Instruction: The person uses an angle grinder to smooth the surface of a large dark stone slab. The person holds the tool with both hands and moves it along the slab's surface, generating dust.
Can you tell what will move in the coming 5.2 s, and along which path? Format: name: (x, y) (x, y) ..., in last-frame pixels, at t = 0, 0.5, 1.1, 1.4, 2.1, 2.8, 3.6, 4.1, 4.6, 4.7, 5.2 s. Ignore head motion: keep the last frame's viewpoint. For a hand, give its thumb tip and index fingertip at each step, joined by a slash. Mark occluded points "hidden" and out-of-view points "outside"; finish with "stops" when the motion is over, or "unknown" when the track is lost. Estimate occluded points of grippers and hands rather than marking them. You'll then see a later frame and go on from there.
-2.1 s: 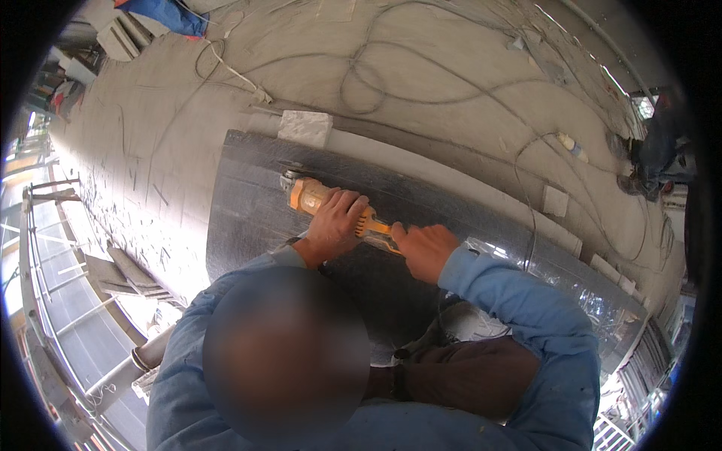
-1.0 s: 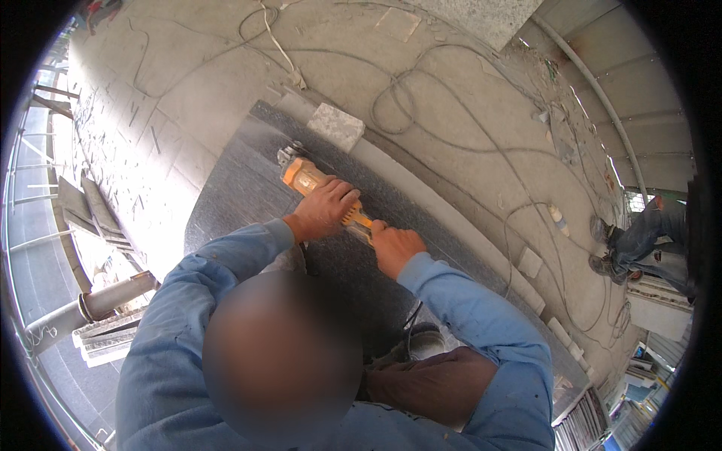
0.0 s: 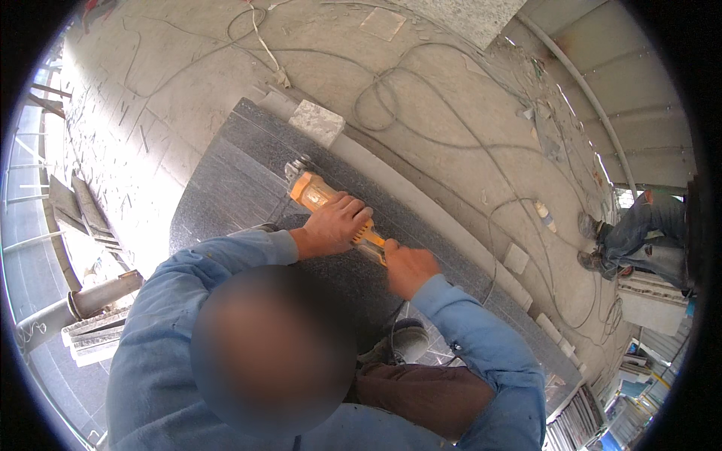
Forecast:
orange angle grinder: (324, 198) (326, 201) (311, 192) (303, 184) (307, 187) (331, 205) (309, 190) (301, 180) (312, 192) (318, 197) (332, 206)
left hand: (353, 240)/(370, 213) (354, 243)/(372, 217) (339, 230)/(356, 206) (331, 223)/(347, 197) (329, 227)/(349, 199) (352, 249)/(376, 220) (334, 226)/(353, 202) (322, 214)/(339, 190) (334, 229)/(352, 205) (339, 234)/(360, 210) (355, 247)/(377, 220)
right hand: (395, 269)/(396, 254) (396, 272)/(397, 258) (382, 258)/(383, 246) (373, 251)/(374, 236) (374, 253)/(375, 239) (397, 274)/(400, 262) (377, 255)/(377, 241) (361, 242)/(361, 228) (373, 254)/(375, 244) (381, 261)/(383, 250) (394, 270)/(398, 260)

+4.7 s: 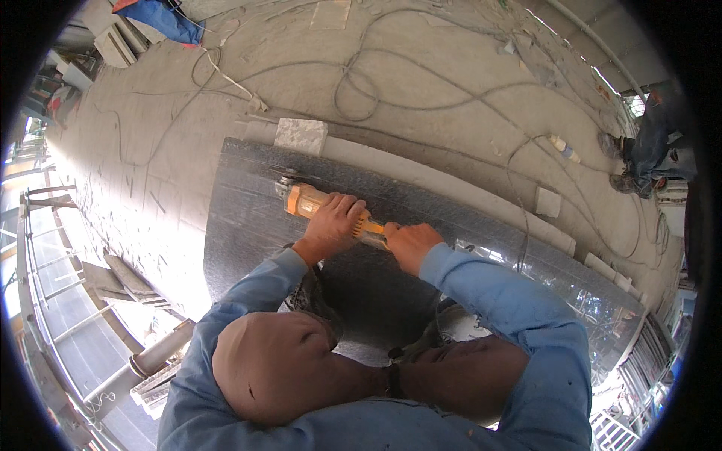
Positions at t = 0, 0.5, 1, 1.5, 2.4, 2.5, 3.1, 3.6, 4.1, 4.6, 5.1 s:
orange angle grinder: (319, 204) (334, 209) (319, 201) (309, 197) (326, 205) (334, 208) (336, 208) (320, 201) (308, 197) (323, 203) (347, 212)
left hand: (353, 231)/(363, 204) (371, 240)/(382, 208) (356, 229)/(363, 201) (344, 223)/(350, 195) (361, 235)/(371, 205) (368, 237)/(377, 208) (372, 239)/(381, 208) (354, 230)/(364, 201) (344, 223)/(351, 195) (355, 232)/(366, 203) (384, 243)/(393, 213)
right hand: (399, 247)/(399, 236) (415, 253)/(415, 241) (398, 243)/(398, 232) (386, 238)/(385, 225) (404, 250)/(405, 237) (411, 253)/(410, 240) (413, 253)/(414, 241) (399, 244)/(398, 232) (386, 238)/(381, 223) (399, 245)/(399, 234) (426, 258)/(427, 246)

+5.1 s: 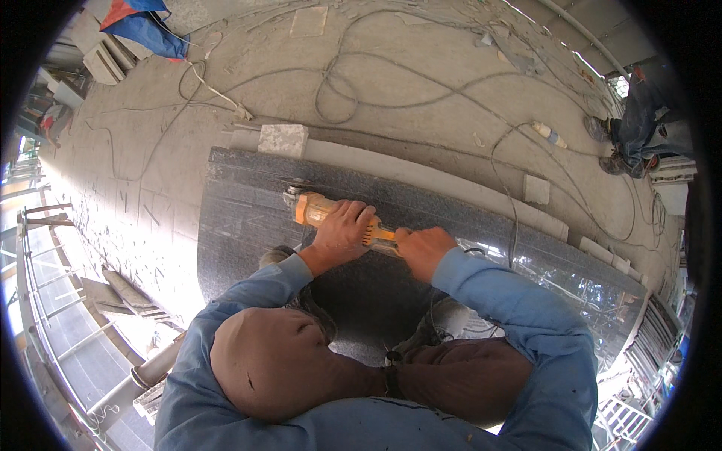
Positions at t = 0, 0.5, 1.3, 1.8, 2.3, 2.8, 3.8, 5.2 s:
orange angle grinder: (328, 212) (321, 211) (304, 204) (296, 201) (320, 212) (331, 215) (308, 206) (333, 221)
left hand: (367, 240)/(373, 210) (359, 239)/(367, 208) (340, 230)/(345, 200) (327, 225)/(334, 197) (357, 238)/(363, 209) (368, 243)/(376, 212) (343, 233)/(350, 202) (369, 250)/(379, 219)
right hand: (410, 252)/(410, 240) (403, 250)/(402, 239) (382, 239)/(380, 228) (372, 238)/(366, 222) (399, 252)/(396, 239) (414, 257)/(412, 243) (387, 242)/(384, 231) (412, 262)/(412, 250)

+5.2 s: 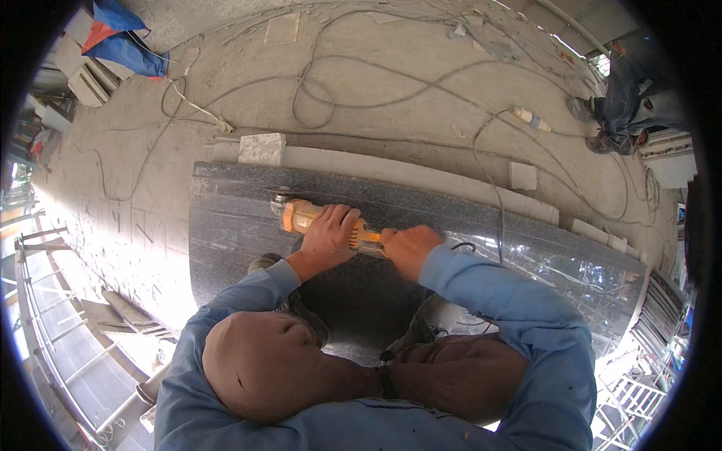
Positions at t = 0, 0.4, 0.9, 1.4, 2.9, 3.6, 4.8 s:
orange angle grinder: (315, 219) (310, 213) (301, 210) (295, 209) (310, 213) (290, 210) (305, 213)
left hand: (354, 245)/(360, 213) (349, 240)/(353, 207) (340, 235)/(344, 203) (332, 231)/(335, 201) (353, 239)/(358, 209) (331, 227)/(330, 200) (345, 233)/(346, 207)
right hand: (397, 253)/(396, 241) (393, 248)/(389, 234) (382, 240)/(381, 229) (377, 238)/(371, 226) (397, 249)/(394, 236) (374, 238)/(366, 223) (389, 244)/(384, 231)

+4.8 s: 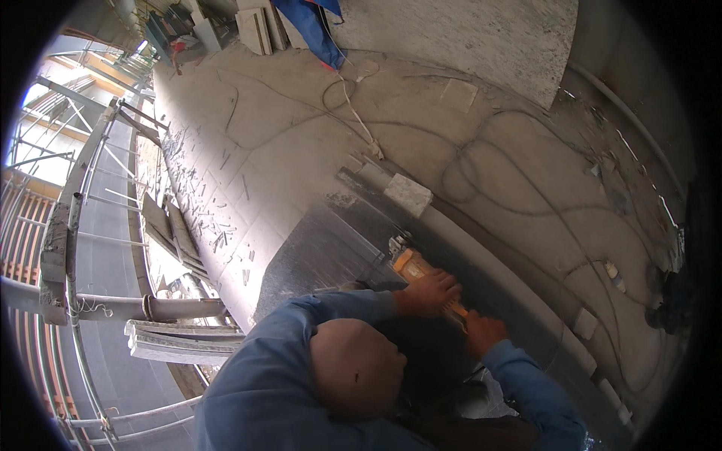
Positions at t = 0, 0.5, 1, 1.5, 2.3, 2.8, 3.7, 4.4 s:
orange angle grinder: (422, 274) (413, 264) (421, 272) (434, 283) (420, 272) (418, 270) (439, 289) (425, 276)
left hand: (443, 309)/(458, 289) (435, 297)/(449, 277) (442, 306)/(459, 287) (448, 321)/(471, 298) (436, 308)/(457, 285) (433, 303)/(453, 282) (455, 326)/(477, 304) (442, 313)/(462, 290)
right hand: (473, 336)/(475, 323) (465, 326)/(466, 311) (472, 338)/(474, 323) (482, 351)/(485, 334) (471, 335)/(472, 320) (465, 328)/(468, 316) (489, 353)/(491, 341) (476, 338)/(477, 325)

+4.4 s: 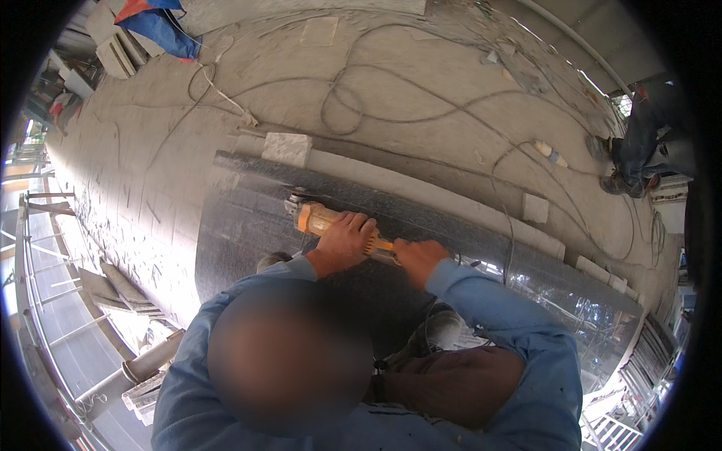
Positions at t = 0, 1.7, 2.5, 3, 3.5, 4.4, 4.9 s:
orange angle grinder: (329, 223) (346, 234) (327, 221) (331, 224) (353, 232) (337, 226) (329, 221)
left hand: (365, 252)/(374, 221) (382, 265)/(392, 234) (361, 250)/(369, 220) (363, 250)/(371, 221) (389, 262)/(399, 233) (371, 254)/(379, 224) (359, 248)/(369, 217)
right hand: (410, 265)/(406, 252) (427, 280)/(424, 265) (404, 262)/(399, 248) (406, 267)/(400, 250) (434, 281)/(429, 264) (415, 268)/(410, 253) (405, 260)/(399, 246)

